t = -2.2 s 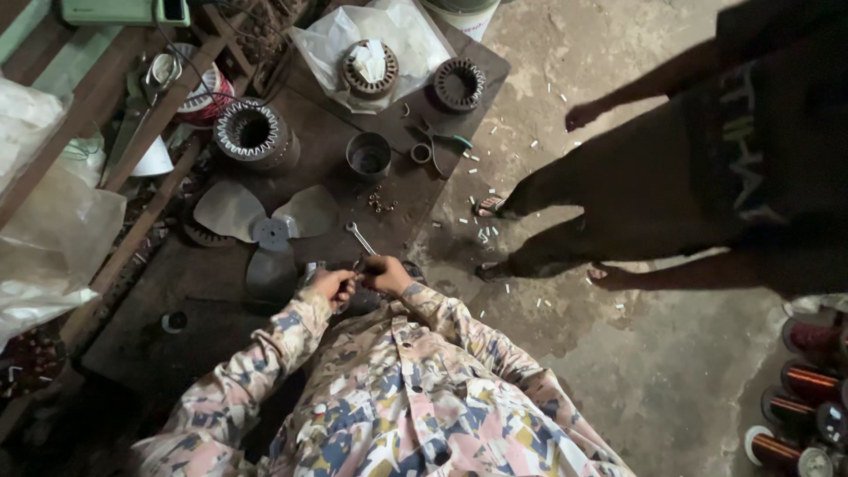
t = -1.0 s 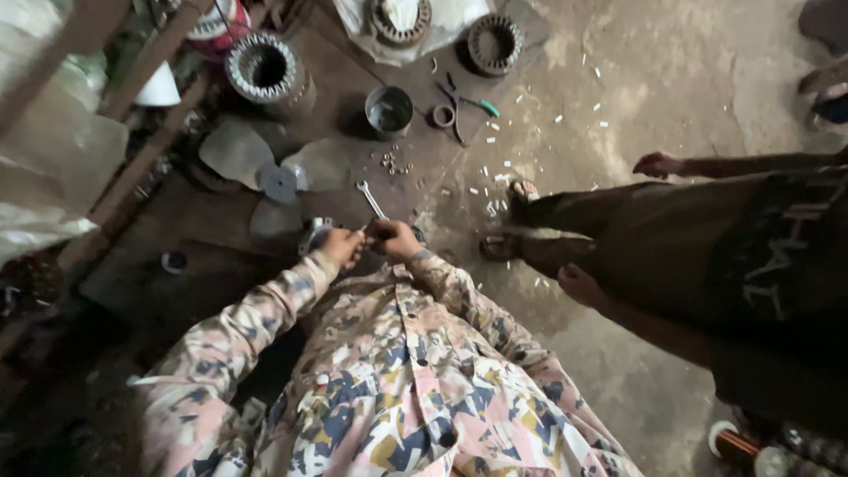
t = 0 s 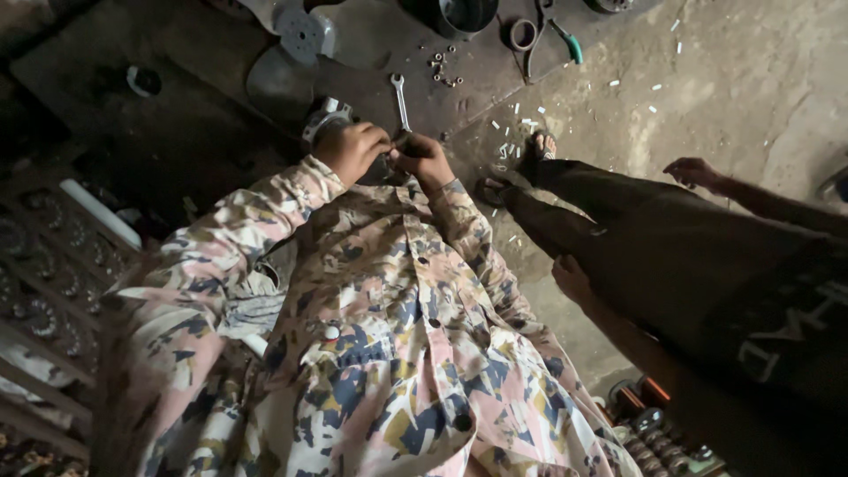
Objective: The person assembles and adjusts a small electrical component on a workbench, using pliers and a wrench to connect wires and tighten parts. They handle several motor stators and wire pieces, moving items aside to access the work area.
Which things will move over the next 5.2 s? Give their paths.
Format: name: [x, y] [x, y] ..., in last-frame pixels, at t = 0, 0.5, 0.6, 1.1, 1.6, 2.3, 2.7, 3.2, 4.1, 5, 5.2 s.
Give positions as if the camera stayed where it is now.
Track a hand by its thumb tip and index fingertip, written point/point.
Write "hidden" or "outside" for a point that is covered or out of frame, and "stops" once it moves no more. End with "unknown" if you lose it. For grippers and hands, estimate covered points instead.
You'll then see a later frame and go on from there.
roll of black electrical tape: [522, 34] [522, 34] [522, 34] [522, 34] [522, 34] [522, 34] [522, 34] [552, 19] [429, 130] [421, 157] [417, 151]
white capacitor with wire leads: hidden [388, 129] [387, 126] [387, 120] [387, 115] [395, 123] [404, 117] [408, 115] [397, 116] [392, 130] [401, 129]
left hand: [385, 148]/[380, 144] [393, 166]/[385, 150] [396, 156]/[391, 148] [399, 133]/[394, 127] [396, 136]/[394, 131] [394, 141]/[392, 133] [398, 142]/[402, 123] [401, 134]/[401, 132] [406, 141]/[403, 130] [385, 134]/[388, 129] [395, 138]/[396, 132]
right hand: [394, 153]/[393, 149] [401, 123]/[398, 119] [400, 121]/[397, 117] [401, 117]/[394, 113] [406, 127]/[405, 123] [404, 133]/[407, 129] [412, 131]/[416, 122] [539, 51]/[545, 23] [427, 150]/[432, 148] [423, 158]/[420, 153] [414, 150]/[412, 145]

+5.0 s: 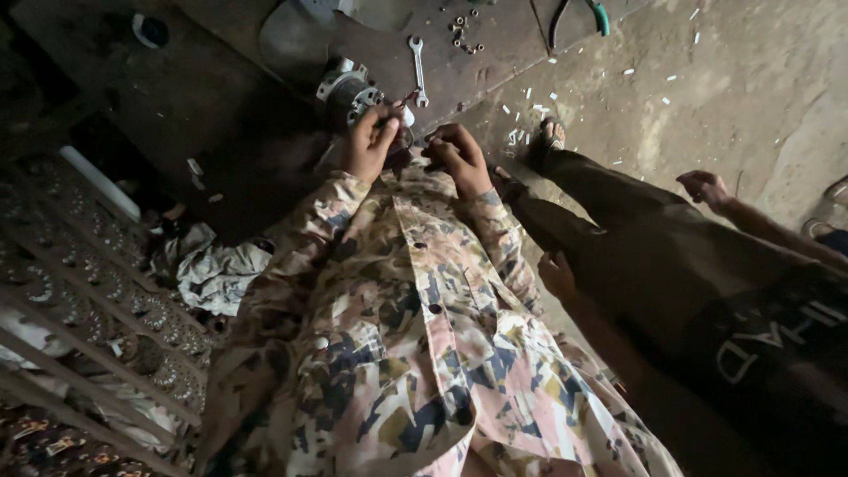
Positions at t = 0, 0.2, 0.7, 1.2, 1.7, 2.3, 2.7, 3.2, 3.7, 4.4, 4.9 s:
roll of black electrical tape: [439, 150] [434, 144] [434, 138] [426, 139] [430, 134] [412, 118] [425, 144] [422, 135] [414, 112] [420, 112] [428, 134]
left hand: [398, 121]/[401, 115] [408, 125]/[410, 118] [410, 127]/[412, 119] [401, 121]/[401, 117] [409, 128]/[408, 123] [401, 134]/[393, 122] [405, 130]/[396, 120] [405, 130]/[403, 123] [399, 141]/[401, 127] [401, 136]/[395, 129] [410, 132]/[411, 119]
right hand: [438, 146]/[435, 141] [428, 138]/[426, 132] [420, 129]/[424, 126] [419, 142]/[419, 129] [416, 132]/[427, 122] [429, 122]/[419, 111] [421, 140]/[422, 141] [413, 147]/[414, 130] [420, 135]/[414, 114] [420, 139]/[419, 110] [420, 153]/[426, 135]

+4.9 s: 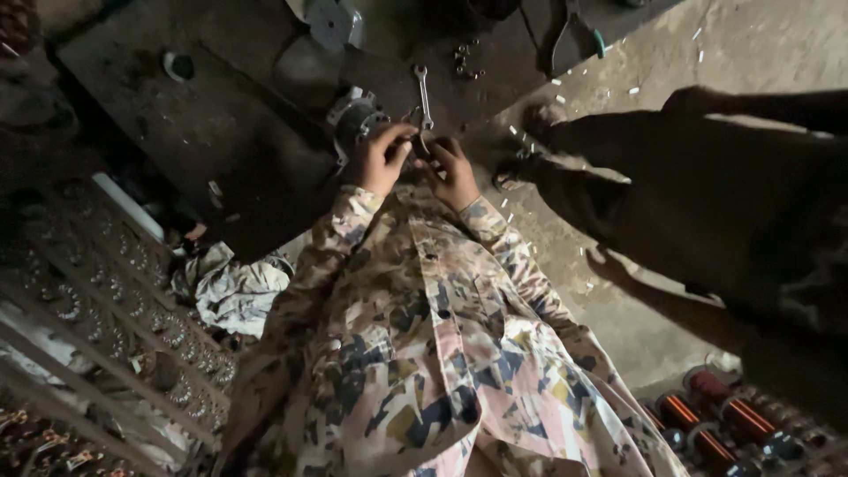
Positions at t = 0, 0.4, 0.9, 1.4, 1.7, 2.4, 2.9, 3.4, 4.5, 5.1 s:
left hand: [408, 144]/[408, 131] [412, 148]/[409, 135] [407, 142]/[405, 131] [408, 150]/[384, 119] [401, 142]/[397, 123] [408, 143]/[403, 130] [407, 148]/[402, 129] [406, 143]/[394, 122] [392, 140]/[384, 119] [409, 135]/[405, 123]

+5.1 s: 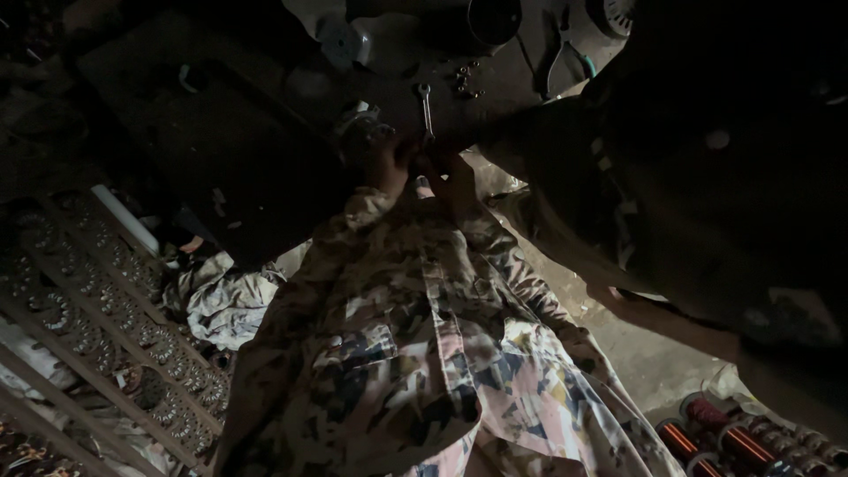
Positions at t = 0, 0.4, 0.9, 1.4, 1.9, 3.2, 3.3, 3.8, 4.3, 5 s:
roll of black electrical tape: [429, 156] [423, 151] [435, 167] [434, 157] [452, 162] [440, 164] [439, 163] [439, 157] [440, 154] [437, 149]
left hand: [415, 143]/[412, 132] [412, 155]/[403, 136] [410, 147]/[395, 126] [417, 152]/[411, 139] [397, 149]/[394, 129] [426, 161]/[425, 153] [424, 160]/[423, 152] [425, 155]/[418, 152] [430, 159]/[422, 145] [426, 152]/[421, 146]

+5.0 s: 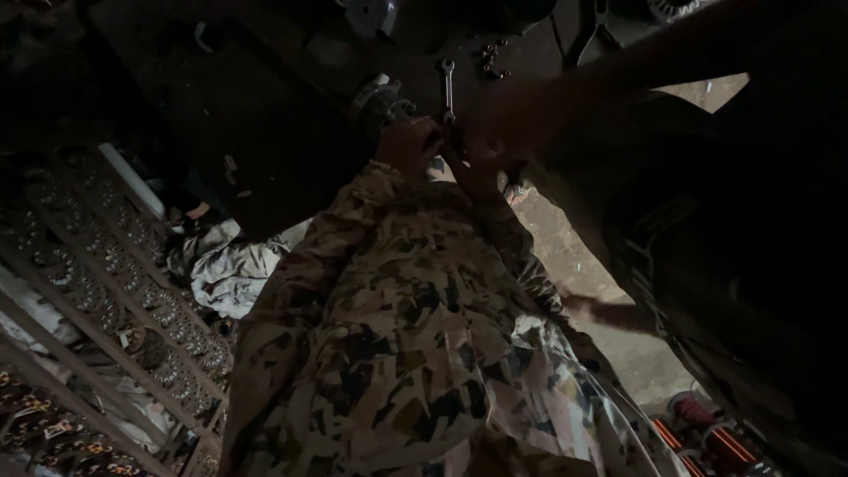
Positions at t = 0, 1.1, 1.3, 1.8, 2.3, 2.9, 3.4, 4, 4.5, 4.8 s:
roll of black electrical tape: [453, 139] [444, 138] [441, 142] [440, 143] [447, 141] [457, 139] [463, 138] [466, 125] [462, 124] [534, 134]
right hand: [445, 150]/[451, 136] [444, 147]/[445, 126] [441, 143]/[440, 125] [441, 141]/[438, 123] [443, 135]/[444, 125] [447, 139]/[450, 124] [459, 129]/[459, 127] [460, 125]/[469, 118] [458, 114]/[467, 115] [531, 115]/[536, 120]

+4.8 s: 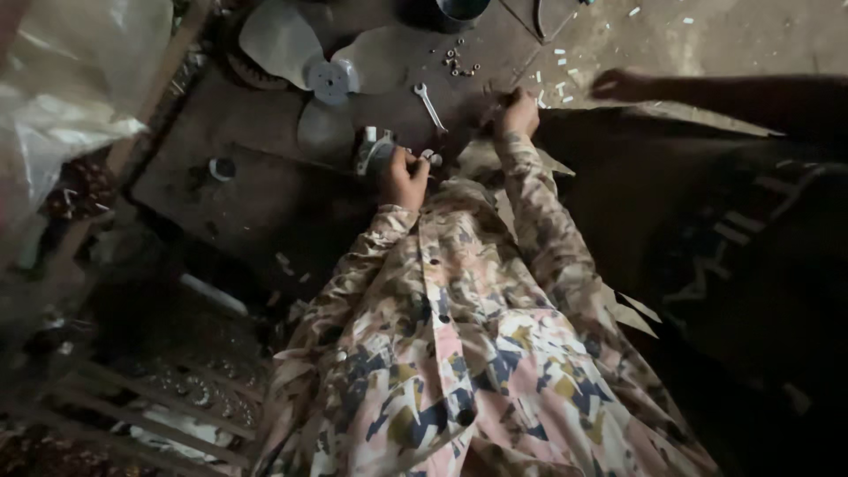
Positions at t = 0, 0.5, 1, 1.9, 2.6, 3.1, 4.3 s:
roll of black electrical tape: [500, 106] [467, 112] [475, 120] [471, 136] [480, 138] [491, 138] [507, 135]
small grey fan motor: [378, 154] [380, 145] [369, 129] [386, 120] stops
white capacitor with wire leads: [433, 159] [428, 146] [421, 133] [434, 130] stops
left hand: [422, 159]/[411, 163] [415, 150]/[411, 141] [396, 150]/[384, 116] [399, 171]/[399, 164] [428, 161]/[432, 162] [420, 167]/[418, 166] [426, 162]/[422, 163]
right hand: [486, 91]/[494, 92] [460, 100]/[467, 100] [469, 117]/[472, 123] [467, 143]/[471, 143] [471, 143]/[473, 146] [485, 138]/[485, 141] [500, 134]/[497, 133]

